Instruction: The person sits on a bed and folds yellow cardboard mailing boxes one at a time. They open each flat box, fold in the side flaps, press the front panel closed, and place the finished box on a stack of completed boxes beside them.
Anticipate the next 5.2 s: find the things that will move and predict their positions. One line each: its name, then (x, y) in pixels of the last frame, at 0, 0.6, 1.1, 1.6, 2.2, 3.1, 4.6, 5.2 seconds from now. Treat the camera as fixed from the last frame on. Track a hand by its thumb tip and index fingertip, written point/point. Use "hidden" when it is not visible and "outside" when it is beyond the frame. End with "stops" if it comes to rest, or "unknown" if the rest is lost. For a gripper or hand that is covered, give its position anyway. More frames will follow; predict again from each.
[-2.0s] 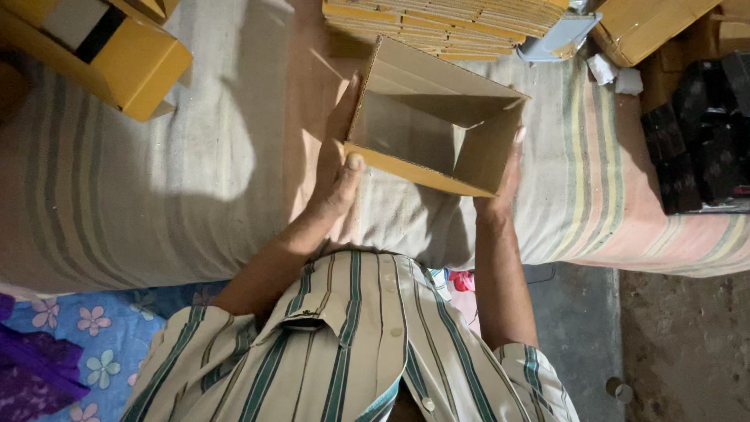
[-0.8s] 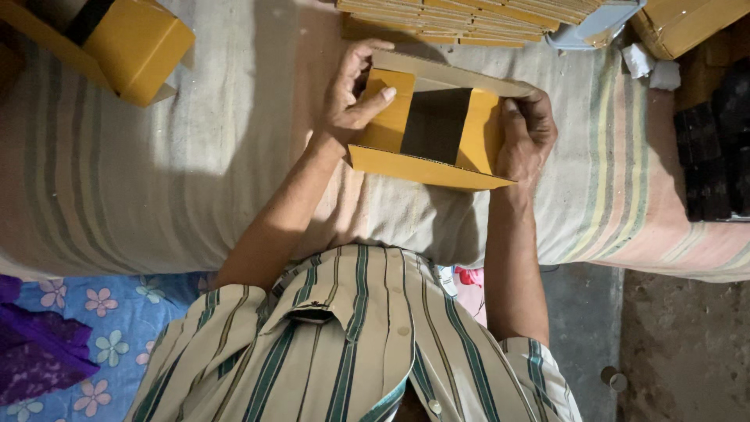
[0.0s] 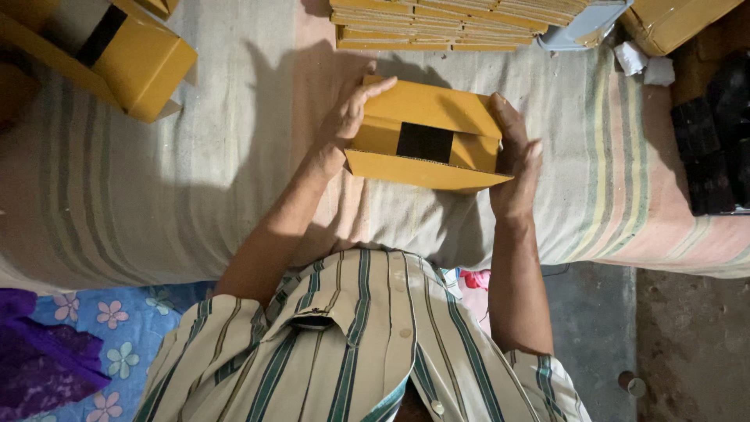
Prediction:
yellow cardboard box: (428, 135) (426, 135) (436, 129) (451, 122) (448, 118) (437, 135) stops
left hand: (348, 107)/(392, 87) (369, 161)/(391, 139) (379, 128)/(388, 100) (399, 122)/(397, 87) (394, 89)/(380, 62) (376, 103)/(368, 66) (414, 88)/(404, 78) (392, 76)/(395, 58)
right hand: (544, 144)/(497, 101) (489, 180)/(482, 115) (492, 156)/(512, 103) (494, 138)/(515, 97) (500, 118)/(530, 81) (454, 101)/(471, 70) (483, 101)/(487, 97) (401, 110)/(409, 85)

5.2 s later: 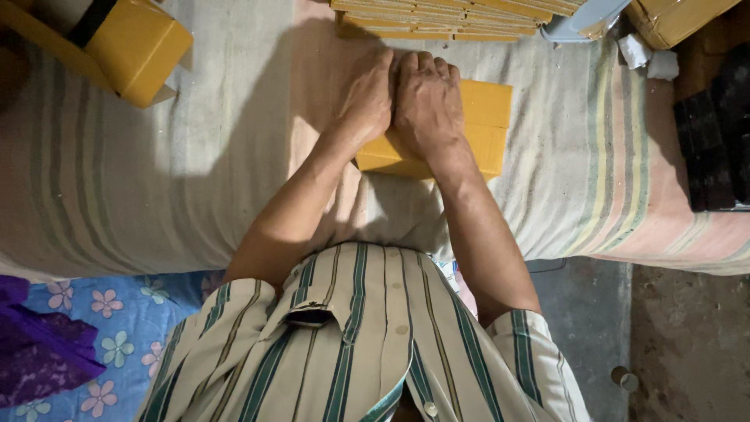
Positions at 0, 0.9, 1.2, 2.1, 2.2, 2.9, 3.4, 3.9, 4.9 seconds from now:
left hand: (392, 65)/(395, 46) (397, 81)/(397, 72) (397, 78)/(402, 67) (421, 79)/(414, 78) (433, 85)/(435, 79) (444, 65)/(443, 74) (453, 70)/(450, 68) (416, 63)/(428, 60) (404, 139)/(423, 92)
right hand: (400, 100)/(410, 75) (481, 88)/(486, 80) (413, 89)/(423, 74) (478, 83)/(486, 79) (463, 80)/(477, 75) (468, 82)/(477, 78) (467, 75)/(476, 75) (427, 73)/(440, 63) (408, 154)/(438, 91)

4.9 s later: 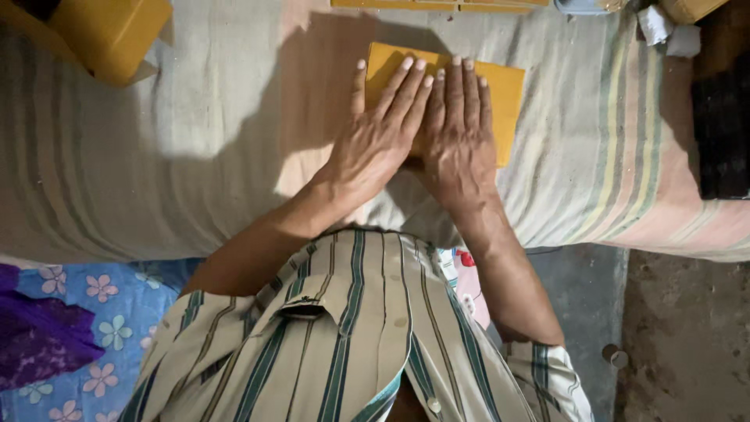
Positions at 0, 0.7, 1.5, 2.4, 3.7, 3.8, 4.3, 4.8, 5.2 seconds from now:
left hand: (404, 121)/(426, 71) (379, 119)/(398, 79) (399, 134)/(420, 91) (438, 131)/(420, 83) (436, 34)/(413, 35) (436, 36)/(412, 43) (439, 44)/(425, 44) (434, 49)/(431, 48) (429, 42)/(419, 46)
right hand: (409, 137)/(442, 70) (437, 165)/(481, 94) (419, 153)/(449, 95) (440, 127)/(455, 88) (466, 38)/(484, 61) (470, 41)/(485, 60) (467, 49)/(481, 60) (447, 64)/(454, 62) (451, 60)/(459, 65)

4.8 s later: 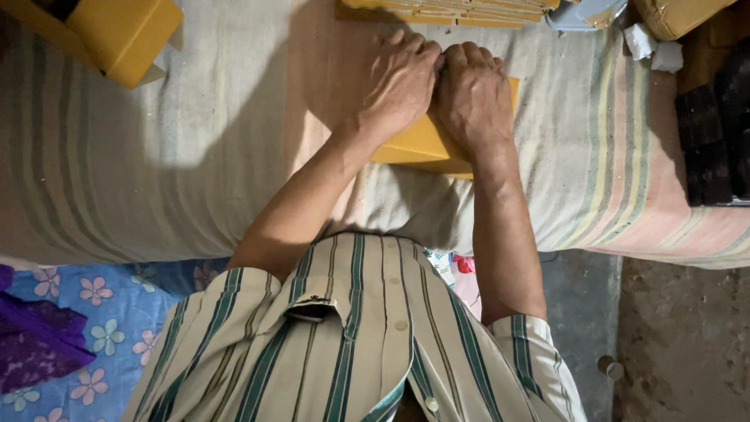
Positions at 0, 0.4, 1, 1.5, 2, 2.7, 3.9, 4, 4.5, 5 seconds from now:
left hand: (433, 60)/(430, 59) (428, 53)/(418, 57) (427, 82)/(438, 57) (409, 154)/(428, 81) (397, 129)/(428, 77) (406, 175)/(414, 83) (410, 100)/(398, 55) (388, 95)/(378, 46) (413, 99)/(403, 50) (427, 65)/(420, 64)
right hand: (446, 74)/(452, 72) (449, 70)/(457, 75) (459, 84)/(480, 56) (409, 170)/(446, 77) (406, 164)/(440, 76) (437, 175)/(498, 89) (463, 101)/(493, 65) (488, 110)/(515, 75) (462, 98)/(487, 58) (475, 65)/(482, 72)

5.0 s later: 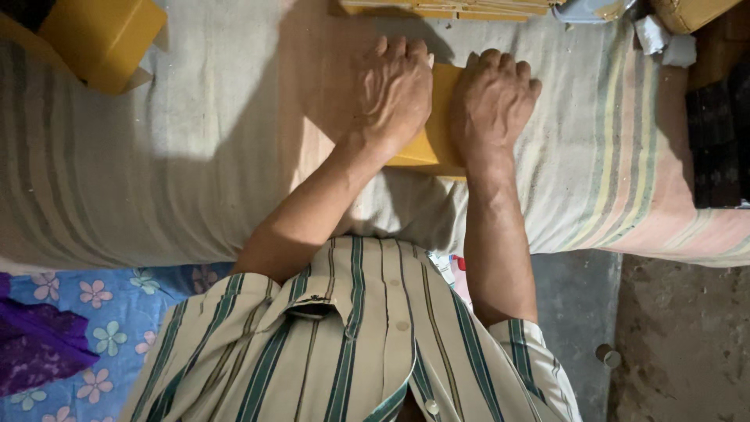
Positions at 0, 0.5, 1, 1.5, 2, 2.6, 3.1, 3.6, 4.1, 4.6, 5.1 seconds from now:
left hand: (426, 62)/(418, 61) (433, 61)/(417, 59) (437, 72)/(406, 47) (423, 78)/(392, 42) (408, 73)/(390, 38) (398, 101)/(384, 46) (411, 108)/(388, 41) (393, 102)/(386, 49) (397, 107)/(389, 53) (404, 109)/(413, 56) (405, 59)/(398, 56)
right hand: (476, 62)/(484, 68) (450, 60)/(468, 74) (459, 69)/(487, 44) (469, 84)/(494, 71) (477, 83)/(517, 54) (447, 113)/(507, 77) (455, 117)/(500, 76) (450, 104)/(486, 60) (465, 102)/(490, 60) (460, 105)/(485, 59) (465, 63)/(480, 72)

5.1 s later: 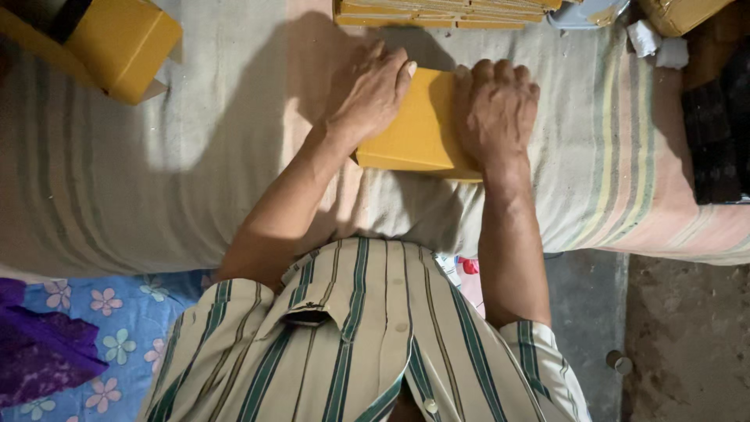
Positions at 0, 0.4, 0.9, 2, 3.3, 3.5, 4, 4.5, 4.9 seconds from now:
yellow cardboard box: (435, 122) (439, 119) (438, 117) (439, 116) (437, 121) (442, 126) (440, 115) (460, 66) (428, 127)
left hand: (407, 67)/(400, 65) (424, 166)/(425, 84) (381, 176)/(387, 97) (402, 146)/(411, 114) (398, 80)/(363, 53) (397, 92)/(371, 71) (385, 91)/(366, 127) (386, 105)/(363, 91) (361, 139)/(372, 106)
right hand: (465, 69)/(480, 78) (410, 175)/(460, 89) (452, 180)/(499, 102) (436, 147)/(440, 111) (503, 91)/(522, 67) (498, 105)/(540, 84) (499, 105)/(506, 128) (492, 127)/(517, 110) (460, 173)/(482, 143)

